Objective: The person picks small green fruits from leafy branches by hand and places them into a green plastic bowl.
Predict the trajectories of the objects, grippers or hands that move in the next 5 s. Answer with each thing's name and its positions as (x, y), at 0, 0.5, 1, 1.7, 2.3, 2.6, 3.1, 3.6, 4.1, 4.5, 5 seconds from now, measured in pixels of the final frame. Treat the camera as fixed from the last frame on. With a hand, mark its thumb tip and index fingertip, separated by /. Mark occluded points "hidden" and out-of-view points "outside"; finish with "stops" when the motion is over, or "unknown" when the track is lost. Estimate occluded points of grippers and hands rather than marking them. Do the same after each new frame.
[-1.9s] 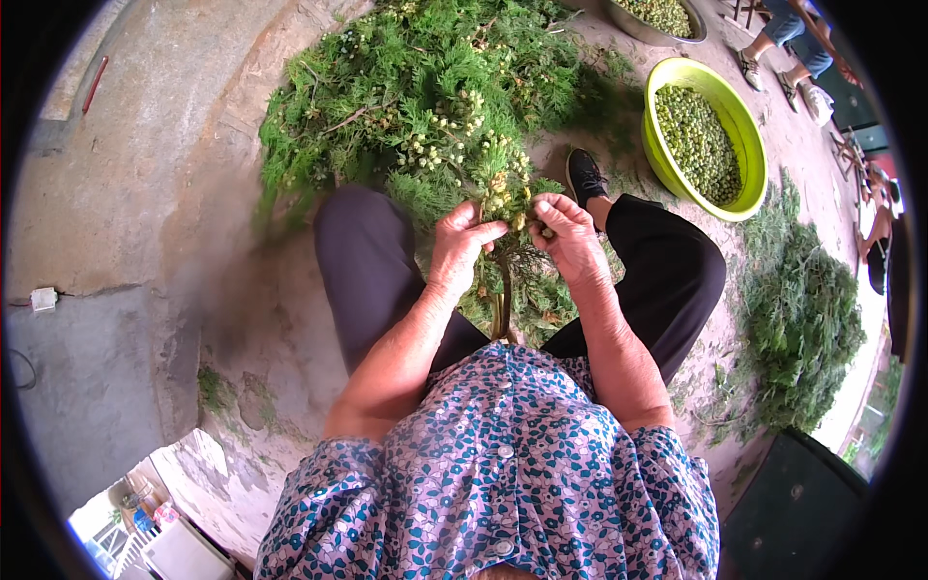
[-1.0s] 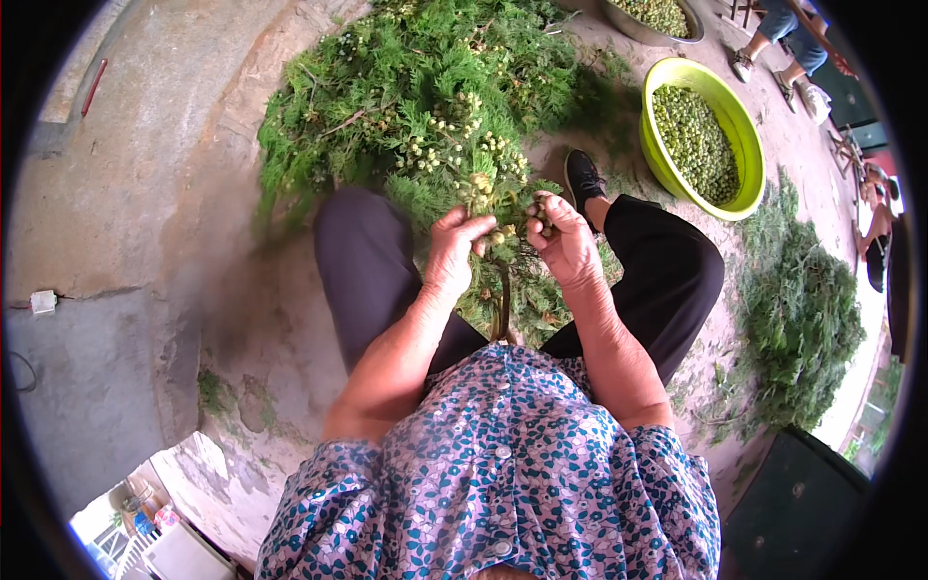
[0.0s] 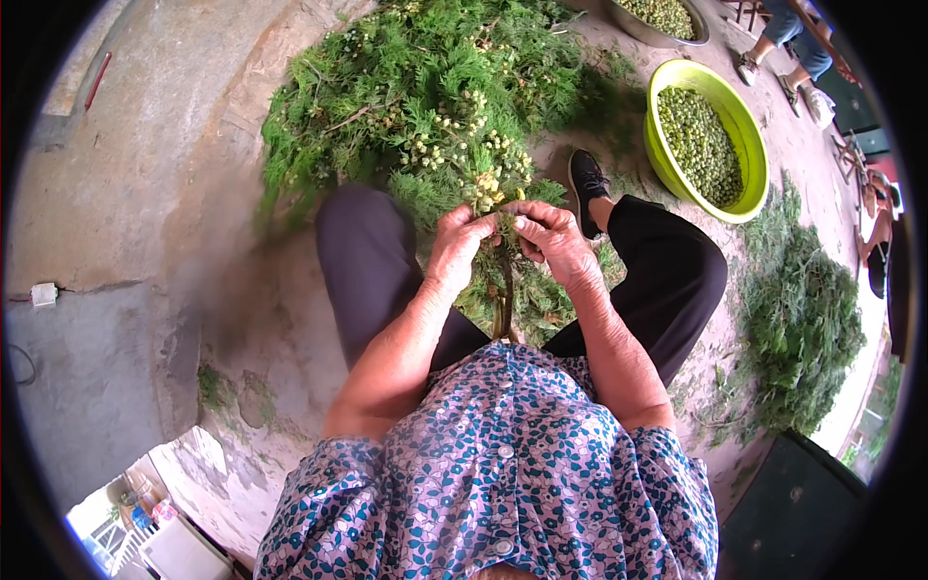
handful of small green fruits: (537, 226) (534, 236) (530, 246) (559, 252) (578, 255) (689, 186) hidden hidden hidden hidden hidden
left hand: (498, 216)/(501, 214) (505, 221)/(507, 223) (508, 224)/(506, 221) (501, 227)/(497, 227) (509, 222)/(502, 228) (502, 220)/(494, 222) (499, 216)/(500, 222) (489, 212)/(491, 216) (485, 208)/(489, 200) (489, 211)/(490, 202) (495, 233)/(486, 189)
right hand: (515, 221)/(506, 212) (520, 213)/(522, 212) (530, 208)/(523, 215) (511, 232)/(518, 226) (584, 230)/(579, 232) (717, 183)/(696, 184) (648, 197)/(637, 194) (540, 230)/(532, 229) (533, 246)/(538, 235) (526, 259)/(532, 242) (533, 241)/(535, 224)

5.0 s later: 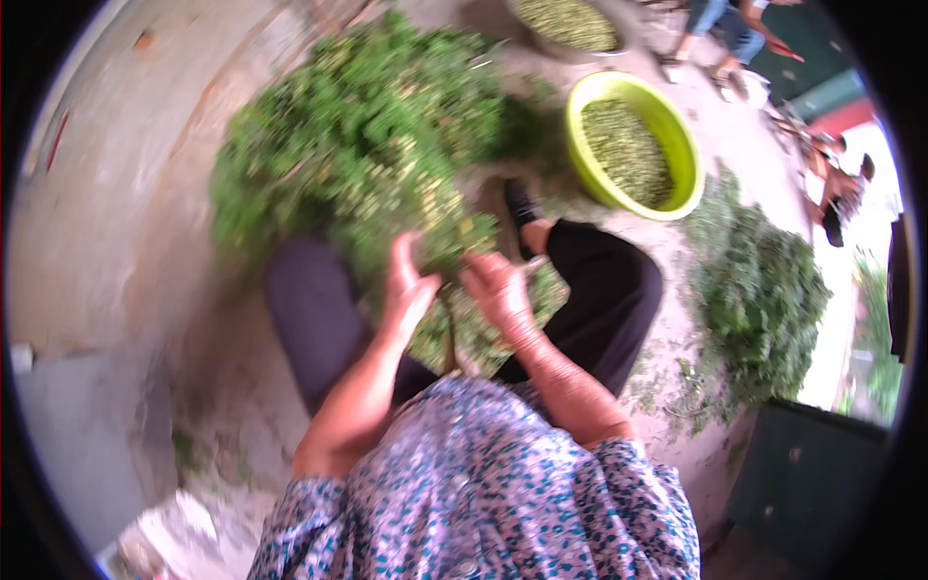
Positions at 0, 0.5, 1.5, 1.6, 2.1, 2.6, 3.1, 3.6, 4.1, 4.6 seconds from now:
leafy cypress branch with small green fruits: (429, 239) (442, 239) (417, 245) (418, 245) (416, 246) (416, 244) (419, 245) (420, 250) stops
left hand: (428, 274)/(413, 234) (430, 260)/(441, 247) (423, 255)/(414, 248) (424, 255)/(416, 247) (433, 258)/(429, 254) (427, 250)/(431, 249) (435, 259)/(440, 258) (394, 238)/(404, 245) (392, 245)/(392, 247) (391, 249)/(388, 249)
right hand: (463, 276)/(463, 260) (435, 284)/(435, 274) (444, 273)/(444, 267) (436, 274)/(444, 262) (441, 270)/(448, 271) (458, 246)/(452, 243) (442, 257)/(447, 246) (477, 277)/(471, 274) (559, 205)/(552, 200) (573, 200)/(545, 193)

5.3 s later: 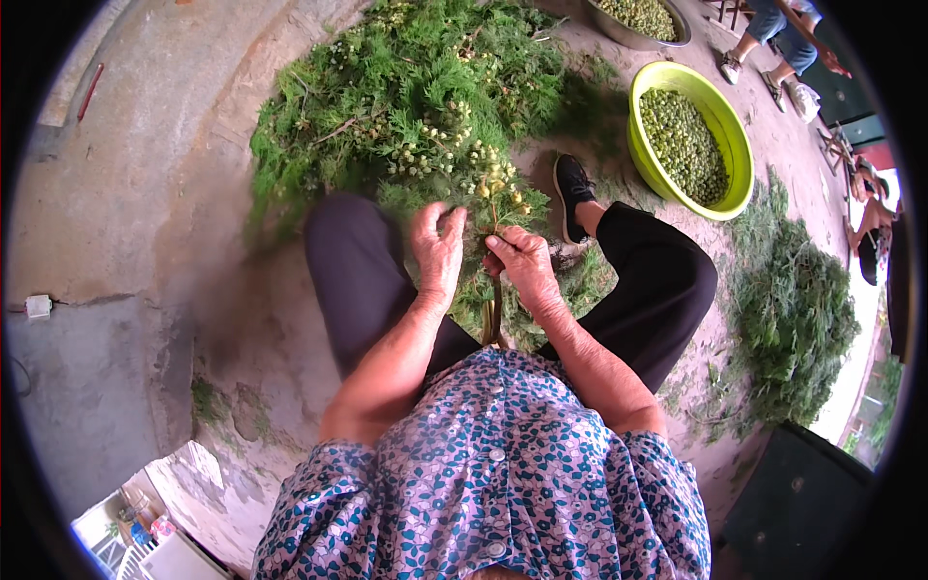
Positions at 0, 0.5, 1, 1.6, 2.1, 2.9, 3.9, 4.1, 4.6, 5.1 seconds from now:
left hand: (461, 211)/(454, 213) (479, 216)/(482, 221) (486, 235)/(493, 242) (496, 231)/(501, 235) (507, 237)/(507, 228) (506, 242)/(501, 244) (498, 227)/(491, 225) (509, 240)/(505, 246) (499, 233)/(499, 239) (495, 230)/(493, 233)
right hand: (490, 240)/(491, 247) (512, 235)/(510, 220) (507, 229)/(504, 233) (538, 228)/(535, 218) (517, 228)/(519, 233) (512, 236)/(515, 216) (506, 238)/(503, 244) (520, 226)/(515, 231) (543, 217)/(532, 226) (504, 227)/(503, 232)

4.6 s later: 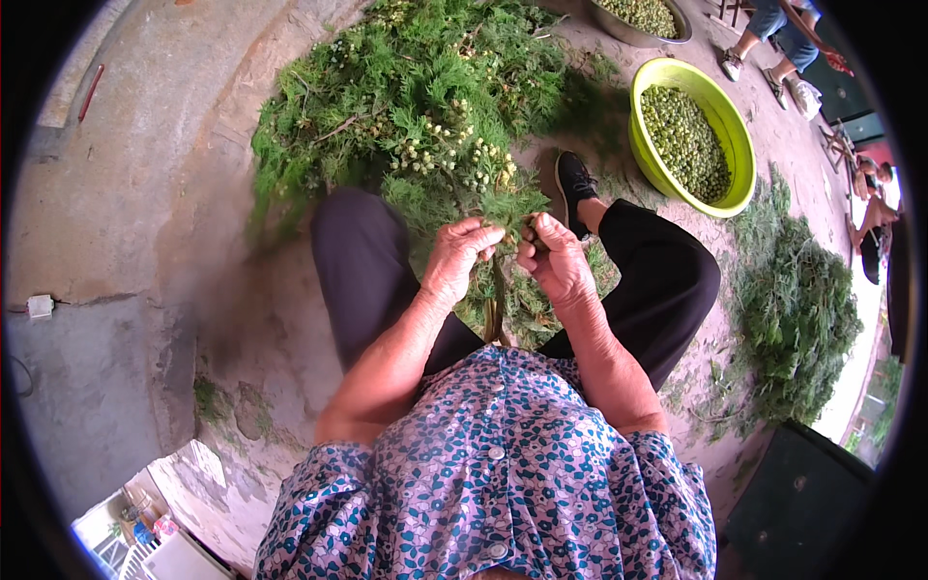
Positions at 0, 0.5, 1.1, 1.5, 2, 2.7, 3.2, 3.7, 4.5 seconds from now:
handful of small green fruits: (531, 236) (523, 250) (514, 265) hidden hidden hidden hidden hidden hidden
left hand: (500, 230)/(500, 235) (496, 227)/(494, 230) (479, 219)/(481, 220) (507, 252)/(508, 246) (496, 297)/(520, 293) (470, 208)/(471, 206) (483, 219)/(480, 219) (478, 215)/(474, 229) (481, 223)/(482, 218)
right hand: (544, 213)/(533, 222) (505, 223)/(504, 228) (520, 240)/(515, 243) (698, 182)/(672, 159) (509, 238)/(508, 241) (476, 292)/(477, 275) (472, 292)/(478, 272) (516, 215)/(513, 206) (487, 222)/(495, 221)

